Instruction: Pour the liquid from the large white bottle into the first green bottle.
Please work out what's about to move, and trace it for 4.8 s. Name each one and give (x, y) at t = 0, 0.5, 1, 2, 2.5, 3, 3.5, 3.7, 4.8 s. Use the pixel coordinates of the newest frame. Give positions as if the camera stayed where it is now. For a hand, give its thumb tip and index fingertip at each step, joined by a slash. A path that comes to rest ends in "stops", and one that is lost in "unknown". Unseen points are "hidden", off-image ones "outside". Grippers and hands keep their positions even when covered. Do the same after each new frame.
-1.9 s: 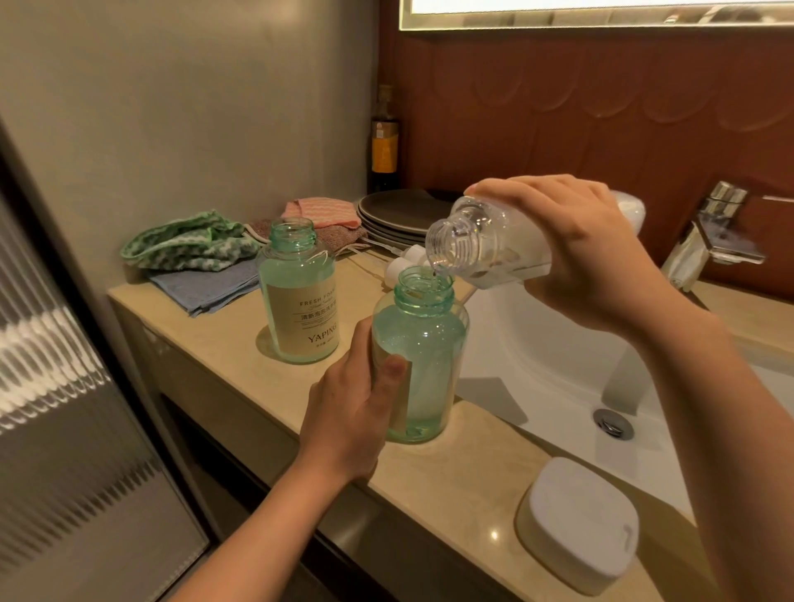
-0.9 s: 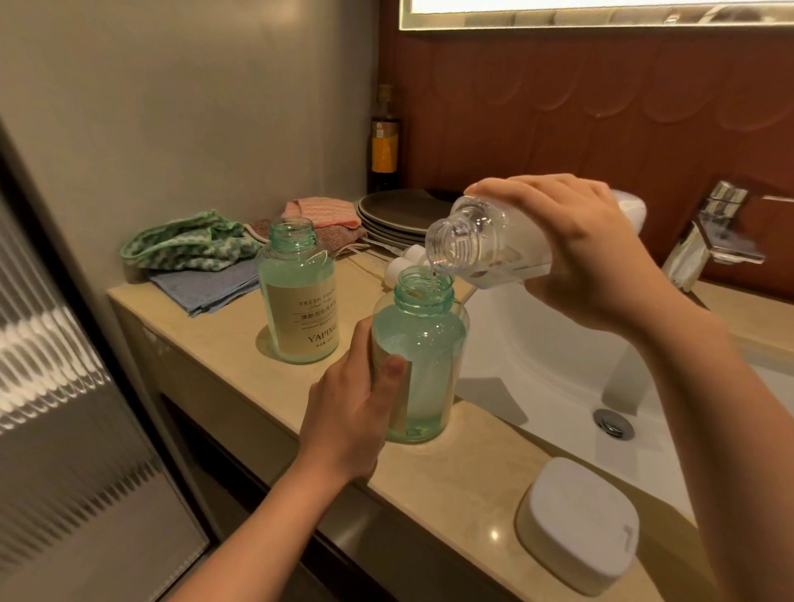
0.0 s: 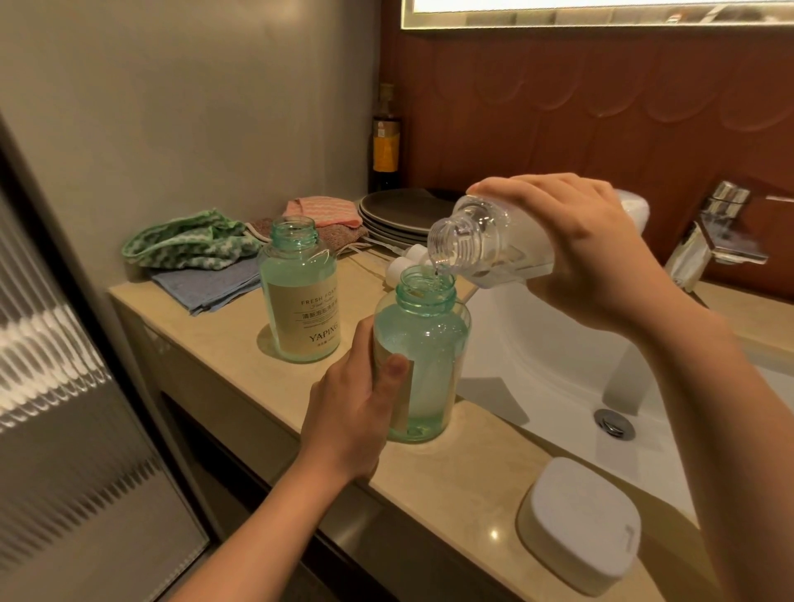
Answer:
large translucent white bottle: (528, 236) (528, 236) (528, 236) (529, 235) (529, 236) (529, 236) (529, 235) (529, 235) (526, 261)
left hand: (402, 354)/(407, 321) (401, 354)/(406, 321) (401, 352)/(406, 320) (402, 353)/(407, 320) (403, 351)/(406, 316) (402, 352)/(407, 317) (402, 355)/(407, 319) (402, 356)/(407, 320) (431, 366)/(378, 293)
right hand: (512, 268)/(476, 187) (510, 269)/(474, 188) (511, 269)/(475, 188) (512, 268)/(474, 187) (509, 266)/(474, 187) (514, 265)/(475, 186) (513, 266)/(475, 186) (514, 264)/(475, 186) (512, 307)/(491, 192)

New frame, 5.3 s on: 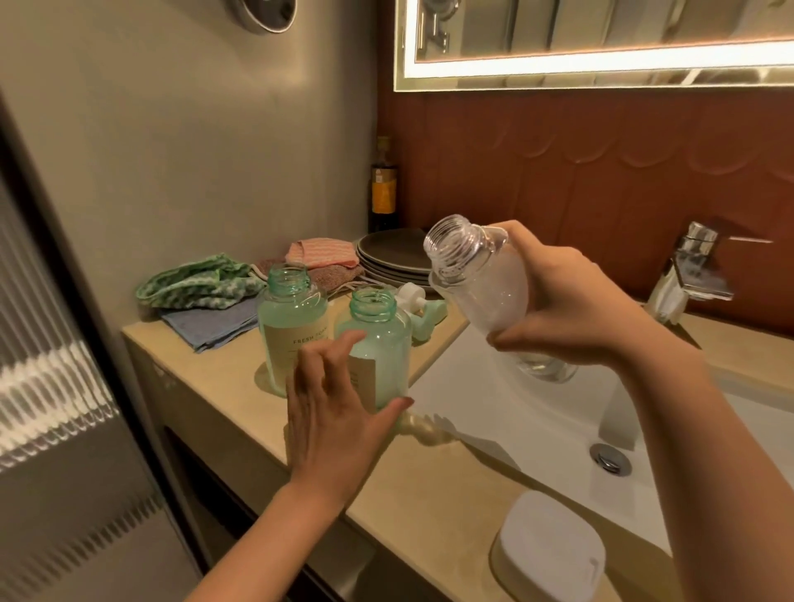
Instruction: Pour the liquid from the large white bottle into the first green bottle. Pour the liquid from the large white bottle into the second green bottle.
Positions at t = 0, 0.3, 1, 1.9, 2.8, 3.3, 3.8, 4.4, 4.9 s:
green bottle with label: (373, 356) (363, 334) (355, 332) stops
green bottle with label: (293, 333) (293, 333) (291, 333) (402, 400) (414, 408) stops
left hand: (409, 407)/(360, 331) (385, 382)/(358, 346) (337, 307)/(244, 246) (467, 440)/(385, 331) (480, 459)/(389, 348) stops
right hand: (482, 342)/(466, 235) (489, 338)/(470, 233) (488, 342)/(464, 231) (485, 351)/(449, 250) (500, 322)/(448, 257) (509, 310)/(451, 250) stops

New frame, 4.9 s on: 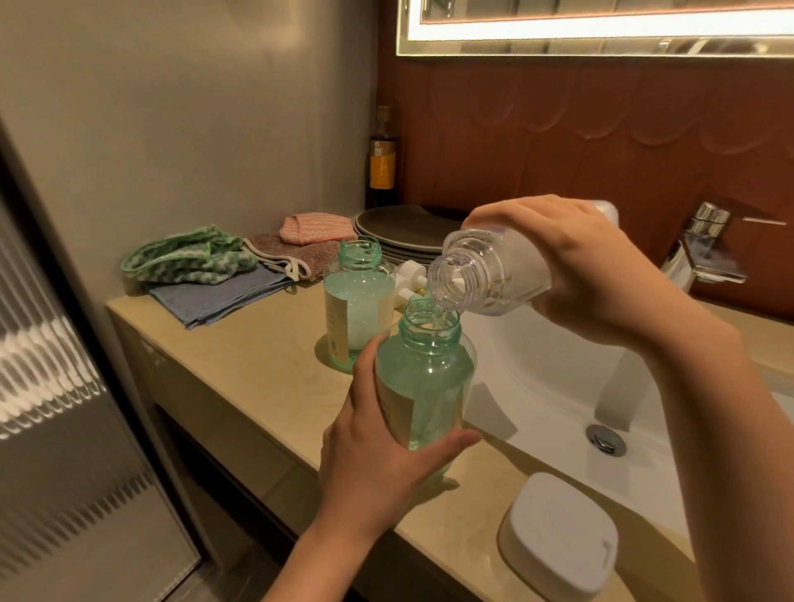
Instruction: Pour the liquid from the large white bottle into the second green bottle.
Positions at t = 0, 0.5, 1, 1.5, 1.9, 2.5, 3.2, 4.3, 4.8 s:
left hand: (494, 447)/(393, 324) (406, 403)/(390, 327) (404, 413)/(394, 337) (401, 404)/(400, 337) (401, 399)/(403, 343) (403, 401)/(410, 342) (397, 393)/(395, 337) (405, 412)/(411, 350) (403, 413)/(408, 355)

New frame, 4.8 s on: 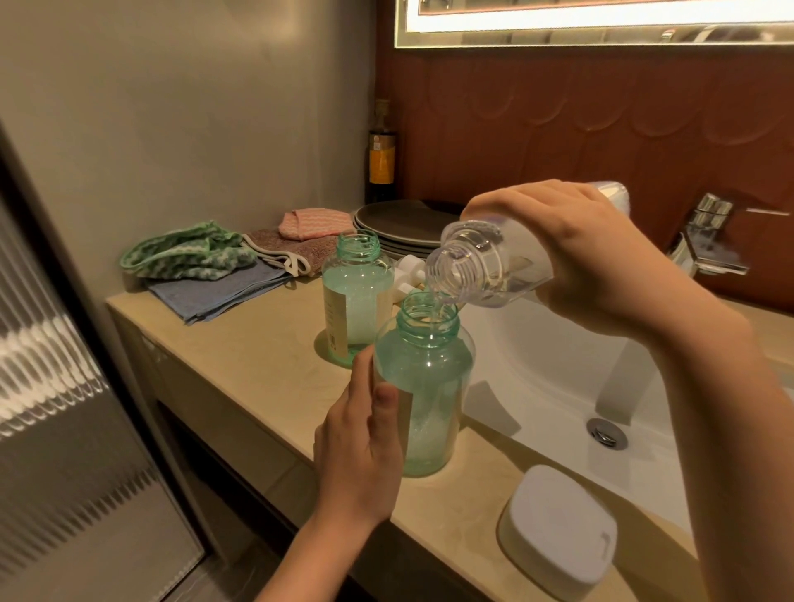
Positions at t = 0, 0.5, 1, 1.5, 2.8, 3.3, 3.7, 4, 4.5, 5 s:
right hand: (518, 282)/(460, 213) (521, 278)/(460, 212) (520, 279)/(460, 212) (520, 277)/(461, 211) (532, 269)/(462, 211) (538, 266)/(462, 208) stops

